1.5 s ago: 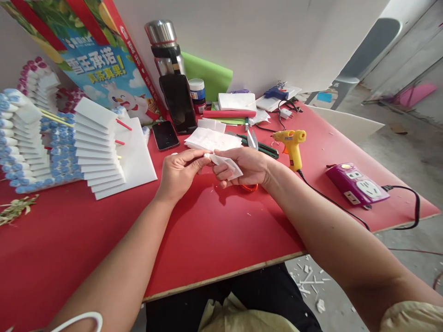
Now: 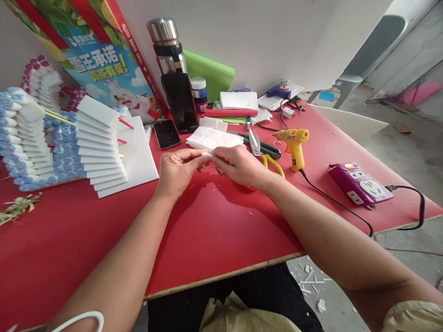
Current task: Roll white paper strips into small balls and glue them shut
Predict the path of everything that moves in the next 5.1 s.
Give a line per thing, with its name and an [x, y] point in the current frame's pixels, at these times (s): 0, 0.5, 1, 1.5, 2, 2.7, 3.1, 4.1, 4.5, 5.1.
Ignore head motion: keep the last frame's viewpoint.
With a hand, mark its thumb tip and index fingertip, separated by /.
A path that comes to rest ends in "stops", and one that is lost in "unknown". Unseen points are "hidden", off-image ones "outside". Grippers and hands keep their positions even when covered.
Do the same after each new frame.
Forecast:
white tissue paper strip: [208, 155] [210, 152] [212, 154] [211, 153] [212, 155] [210, 152] [211, 151] [209, 157] [219, 159] [209, 155]
right hand: [213, 158]/[214, 169] [214, 156]/[221, 168] [217, 158]/[223, 168] [216, 154]/[219, 166] [214, 145]/[214, 163] [210, 152]/[216, 165] [218, 155]/[218, 164] [220, 163]/[218, 168] [218, 147]/[214, 158] [210, 158]/[219, 165]

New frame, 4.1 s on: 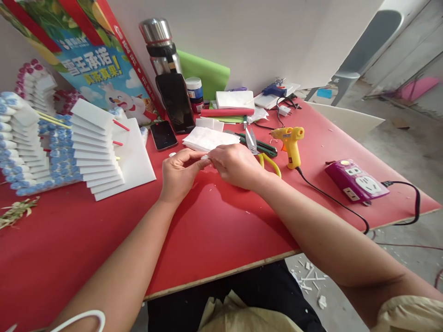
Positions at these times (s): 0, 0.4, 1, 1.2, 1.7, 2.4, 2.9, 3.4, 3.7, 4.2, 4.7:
white tissue paper strip: [205, 158] [215, 159] [204, 155] [204, 155] [204, 157] [207, 159] [208, 157] [208, 157] [207, 160] stops
left hand: [212, 160]/[209, 154] [213, 160]/[210, 153] [210, 157]/[209, 152] [209, 155]/[207, 152] [212, 162]/[206, 156] [215, 162]/[214, 157] [213, 157]/[214, 154] [213, 159]/[213, 157] [215, 162]/[216, 158] [214, 161]/[214, 162] [214, 163]/[211, 169]
right hand: [216, 163]/[214, 168] [213, 147]/[210, 158] [205, 159]/[215, 165] [212, 156]/[216, 163] [217, 160]/[217, 166] [216, 160]/[215, 167] [208, 143]/[215, 156] [216, 157]/[217, 161] [214, 161]/[215, 163] [214, 160]/[212, 164] [215, 164]/[211, 167]

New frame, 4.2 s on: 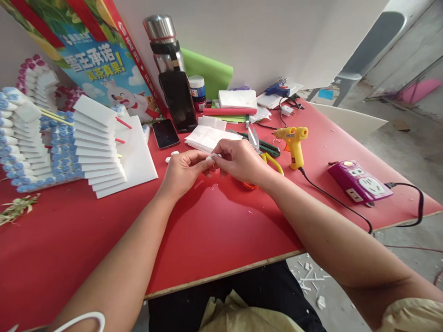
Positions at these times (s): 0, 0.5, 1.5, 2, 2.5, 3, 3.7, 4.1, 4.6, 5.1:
white tissue paper strip: [210, 159] [212, 160] [208, 160] [209, 162] [208, 162] [208, 167] [203, 163] [205, 162] [209, 172] [211, 177]
left hand: [218, 160]/[217, 161] [217, 162]/[214, 168] [208, 160]/[208, 167] [208, 160]/[206, 168] [208, 160]/[205, 169] [210, 164]/[208, 173] [202, 164]/[204, 172] [205, 163]/[204, 172] [209, 166]/[209, 177] [212, 170]/[214, 179]
right hand: [217, 158]/[215, 163] [218, 163]/[213, 166] [212, 163]/[204, 156] [219, 156]/[213, 155] [220, 162]/[210, 162] [216, 166]/[213, 170] [209, 169]/[209, 161] [213, 166]/[210, 160] [220, 169]/[212, 169] [223, 171]/[217, 176]

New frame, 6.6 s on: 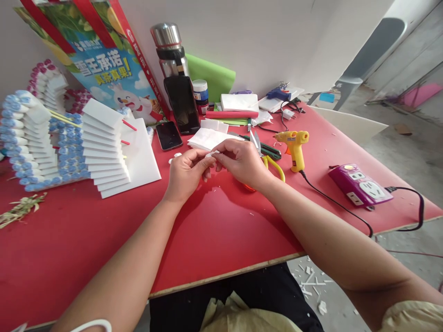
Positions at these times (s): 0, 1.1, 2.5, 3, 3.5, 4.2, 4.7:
white tissue paper strip: [209, 156] [212, 154] [205, 156] [197, 143] [194, 146] [197, 149] [198, 150]
yellow hot glue gun: [294, 144] [294, 144] [305, 136] [237, 120] [230, 139] [227, 144] [227, 144]
left hand: [216, 158]/[214, 158] [215, 157]/[216, 153] [205, 158]/[206, 154] [196, 143]/[197, 144] [193, 148]/[194, 148] [196, 149]/[199, 148] [197, 149]/[200, 149]
right hand: [217, 155]/[214, 161] [216, 155]/[218, 161] [291, 147]/[292, 151] [229, 129]/[227, 150] [223, 153]/[231, 170] [220, 158]/[235, 175] [221, 157]/[236, 173]

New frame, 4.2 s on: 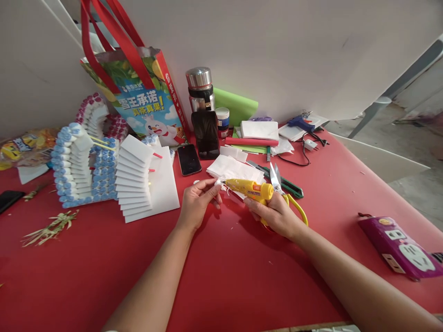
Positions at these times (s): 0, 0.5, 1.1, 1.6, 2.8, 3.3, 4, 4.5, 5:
yellow hot glue gun: [255, 191] [255, 191] [260, 189] [259, 188] [266, 186] [265, 188] [263, 193] stops
right hand: [245, 201]/[259, 218] [246, 200]/[260, 216] [250, 198]/[263, 215] [250, 197]/[268, 215] [256, 196]/[267, 213] [255, 199]/[268, 218] [254, 203]/[266, 217] [253, 207]/[265, 216] [252, 207]/[266, 216]

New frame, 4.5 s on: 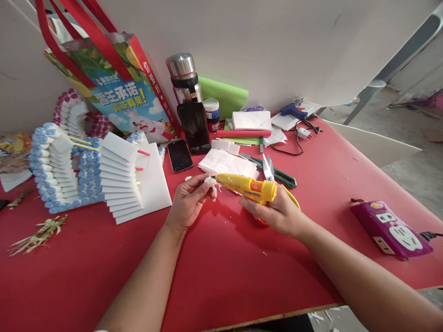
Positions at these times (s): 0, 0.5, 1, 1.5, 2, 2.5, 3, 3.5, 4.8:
white tissue paper strip: [210, 183] [208, 180] [211, 181] [219, 188] [216, 188] [220, 188] [221, 191] stops
yellow hot glue gun: [253, 188] [252, 189] [268, 172] [322, 173] [320, 177] stops
left hand: [209, 184]/[212, 176] [207, 183]/[210, 177] [210, 183]/[214, 177] [219, 192]/[221, 186] [215, 191]/[216, 187] [218, 193]/[222, 186] [220, 194]/[225, 185] [221, 195]/[224, 186] [227, 196]/[224, 192]
right hand: [242, 201]/[256, 210] [242, 201]/[256, 209] [255, 182]/[263, 194] [308, 174]/[314, 187] [328, 195]/[344, 176] [223, 194]/[221, 183] [225, 198]/[227, 193] [227, 199]/[226, 193] [233, 198]/[229, 199]

